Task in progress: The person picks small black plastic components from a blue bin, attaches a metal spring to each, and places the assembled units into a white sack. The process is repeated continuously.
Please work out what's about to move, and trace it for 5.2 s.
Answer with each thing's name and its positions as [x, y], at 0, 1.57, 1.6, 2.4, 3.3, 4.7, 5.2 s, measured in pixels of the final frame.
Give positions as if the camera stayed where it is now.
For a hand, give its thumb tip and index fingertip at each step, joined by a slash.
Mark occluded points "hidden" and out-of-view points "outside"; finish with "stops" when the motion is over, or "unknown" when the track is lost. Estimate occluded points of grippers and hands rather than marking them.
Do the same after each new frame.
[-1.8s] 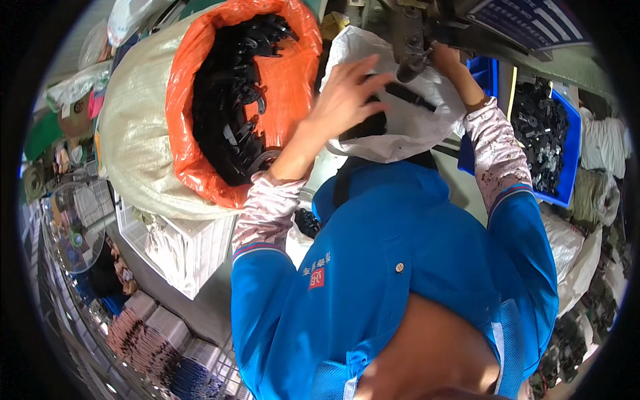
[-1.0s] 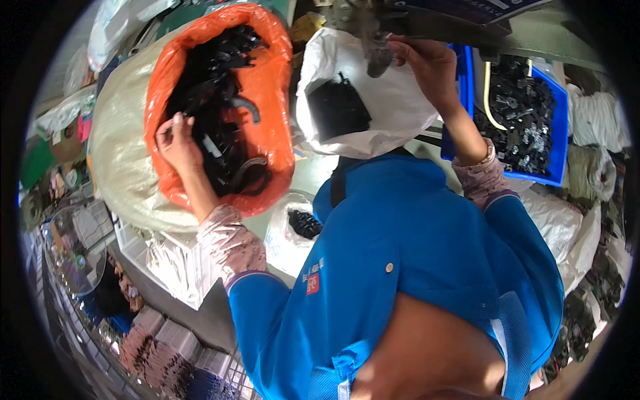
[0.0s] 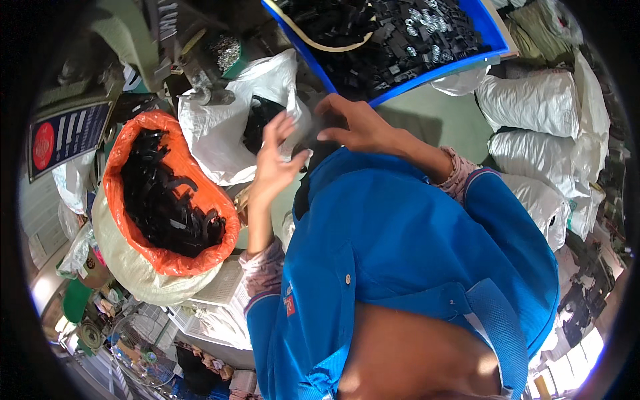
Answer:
black curved plastic hook: [303, 138] [350, 75] [354, 72] [375, 69] [370, 67] [351, 69] [381, 87]
small metal coil spring: hidden [405, 52] [406, 52] [400, 71] [398, 71] [412, 63] [403, 73]
left hand: [305, 151]/[287, 115] [380, 85]/[371, 66] [382, 85]/[373, 65] [399, 73]/[396, 66] [397, 75]/[393, 68] [372, 72]/[371, 70] [395, 68]/[397, 73]
right hand: [321, 136]/[318, 111] [411, 55]/[410, 53] [410, 54]/[410, 53] [410, 73]/[405, 72] [407, 70]/[401, 69] [418, 68]/[419, 60] [410, 78]/[412, 70]

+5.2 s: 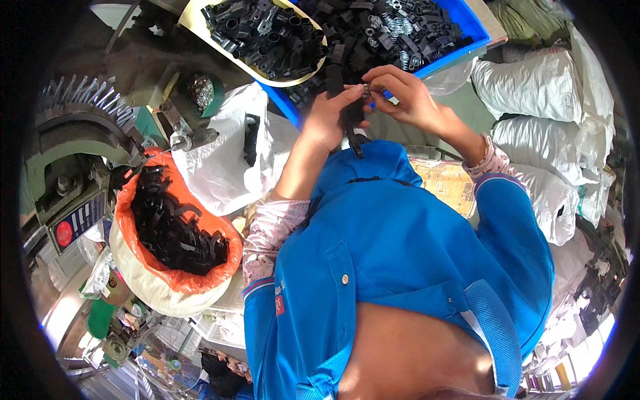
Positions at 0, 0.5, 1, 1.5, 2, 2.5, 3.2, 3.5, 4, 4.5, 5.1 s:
black curved plastic hook: [346, 108] [342, 110] [344, 111] [346, 110] [345, 114] [341, 117] [351, 115] [353, 115] [361, 105] [382, 92] [370, 53]
small metal coil spring: [366, 90] [363, 89] [365, 91] [367, 85] [368, 91] [370, 91] [371, 93] [384, 106] [395, 101] [409, 94] [434, 56]
left hand: [356, 87]/[362, 90] [354, 89]/[358, 89] [357, 88]/[361, 91] [356, 85]/[361, 87] [359, 92]/[361, 90] [351, 94]/[357, 92] [360, 96]/[367, 93] [379, 113]/[377, 104] [391, 111]/[387, 103] [404, 102]/[401, 95] [393, 63]/[386, 54]
right hand: [374, 95]/[373, 87] [373, 84]/[369, 81] [374, 91]/[370, 84] [377, 85]/[374, 78] [375, 93]/[371, 84] [377, 88]/[377, 87] [382, 91]/[374, 84] [390, 108]/[384, 100] [401, 92]/[398, 100] [414, 88]/[411, 90] [438, 59]/[433, 51]

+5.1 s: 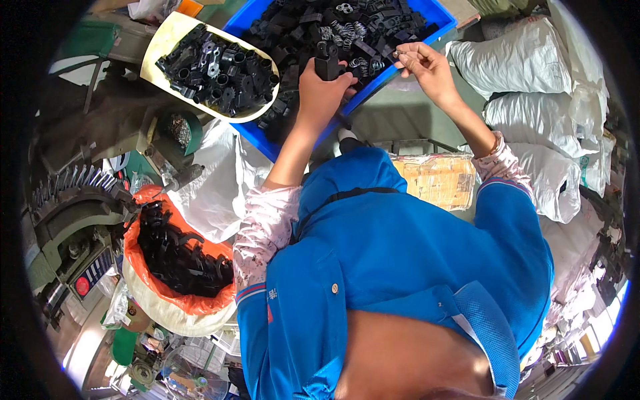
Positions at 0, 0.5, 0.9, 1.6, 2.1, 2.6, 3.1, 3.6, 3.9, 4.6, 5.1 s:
black curved plastic hook: [327, 66] [275, 121] [220, 180] [206, 209] [214, 203] [237, 207] [250, 200] [248, 176] [239, 162] [215, 180] [203, 195]
small metal coil spring: [397, 54] [298, 98] [215, 179] [208, 188] hidden hidden hidden hidden hidden hidden hidden
small black rectangular plastic piece: hidden [298, 106] [223, 175] [209, 184] [214, 179] [212, 168] [222, 177] [231, 168] [225, 163] hidden hidden
black plastic socket connector: hidden hidden hidden hidden hidden hidden hidden hidden hidden [185, 27] [200, 166]
left hand: [352, 72]/[345, 62] [305, 118]/[290, 99] [236, 172]/[209, 166] [209, 198]/[203, 195] [212, 193]/[214, 190] [228, 210]/[219, 193] [241, 204]/[233, 181] [246, 179]/[233, 167] [243, 174]/[236, 181] [218, 190]/[215, 200] [209, 205]/[203, 214]
right hand: [401, 57]/[395, 48] [309, 98]/[299, 92] [228, 168]/[212, 177] [211, 180]/[207, 174] [218, 176]/[210, 171] [208, 156]/[206, 156] [216, 169]/[217, 164] [231, 168]/[230, 166] [239, 167]/[233, 161] [172, 37]/[169, 28] [198, 179]/[186, 173]

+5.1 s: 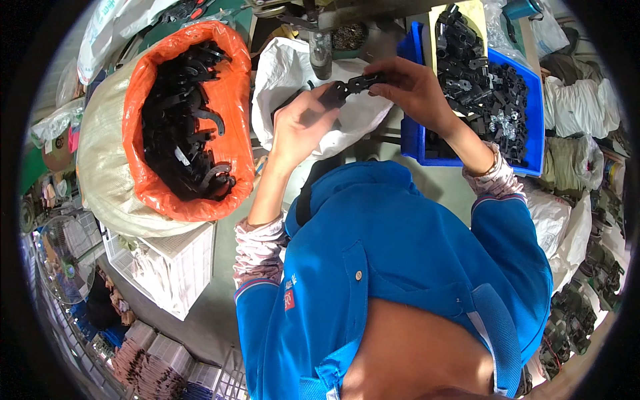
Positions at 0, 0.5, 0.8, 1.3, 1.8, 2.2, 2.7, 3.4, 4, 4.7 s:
black curved plastic hook: [325, 100] [316, 84] [310, 61] [301, 58] [298, 58] [300, 103] hidden hidden hidden hidden
black plastic socket connector: [366, 81] [359, 74] [347, 54] [342, 54] [336, 48] [321, 109] hidden hidden hidden hidden
black curved plastic hook: [210, 116] [210, 116] [210, 116] [210, 116] [210, 116] [210, 116] [213, 118] [217, 118] [293, 104] [335, 129]
left hand: [334, 115]/[320, 115] [313, 95]/[301, 91] [303, 73]/[295, 62] [298, 70]/[292, 57] [298, 70]/[292, 58] [265, 87]/[259, 70] [210, 122]/[211, 112] [213, 123]/[213, 117] [295, 112]/[283, 87] [337, 134]/[332, 114]
right hand: [375, 90]/[367, 72] [346, 79]/[342, 64] [338, 58]/[334, 44] [351, 44]/[342, 38] [344, 41]/[340, 24] [353, 40]/[348, 22] [357, 42]/[355, 30] [361, 39]/[363, 35] [333, 43]/[327, 39] [362, 117]/[365, 112]

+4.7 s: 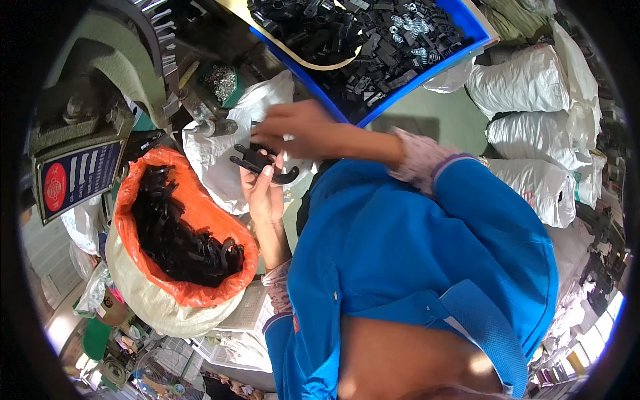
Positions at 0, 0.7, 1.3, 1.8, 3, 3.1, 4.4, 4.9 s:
black curved plastic hook: [262, 165] [350, 108] [322, 93] [308, 107] [262, 158] [257, 158] [275, 176] [295, 165]
small metal coil spring: hidden hidden hidden [418, 47] [280, 124] [278, 124] hidden hidden
small black rectangular plastic piece: hidden hidden [341, 87] [328, 96] [275, 132] [273, 133] [272, 109] [288, 119]
left hand: [268, 165]/[254, 154] [361, 111]/[352, 93] [347, 98]/[333, 82] [335, 109]/[322, 95] [287, 132]/[266, 134] [284, 133]/[264, 137] [267, 155]/[265, 141] [300, 150]/[295, 133]
right hand: [268, 141]/[266, 136] [367, 105]/[361, 98] [416, 52]/[421, 50] [421, 46]/[422, 45] [263, 125]/[265, 128] [263, 126]/[263, 130] [279, 94]/[269, 94] [286, 107]/[277, 105]

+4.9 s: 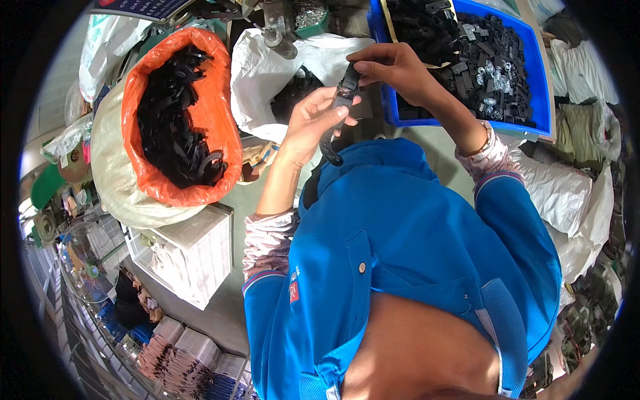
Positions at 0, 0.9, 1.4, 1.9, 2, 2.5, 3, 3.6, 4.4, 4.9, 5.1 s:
black curved plastic hook: [334, 118] [374, 84] [359, 81] [306, 72] [297, 75] [272, 62] [258, 37] [263, 37] [250, 46] [286, 81] hidden
small black rectangular plastic piece: [351, 77] [392, 81] hidden hidden hidden hidden hidden hidden hidden hidden hidden
black plastic socket connector: hidden hidden hidden [341, 52] [327, 52] [301, 43] [289, 24] [293, 25] [282, 25] [302, 66] hidden
left hand: [344, 109]/[348, 93] [382, 105]/[371, 103] [361, 95]/[348, 99] [312, 86]/[296, 92] [303, 87]/[291, 88] [273, 77]/[269, 53] [259, 49]/[246, 45] [262, 48]/[259, 34] [252, 55]/[249, 45] [289, 92]/[280, 74] [231, 130]/[221, 115]
right hand: [358, 66]/[349, 60] [395, 91]/[395, 86] [413, 39]/[408, 30] [353, 53]/[344, 37] [336, 55]/[328, 40] [298, 51]/[290, 41] [283, 31]/[279, 22] [285, 30]/[285, 26] [318, 21]/[317, 10] [330, 15]/[330, 8] [331, 6]/outside

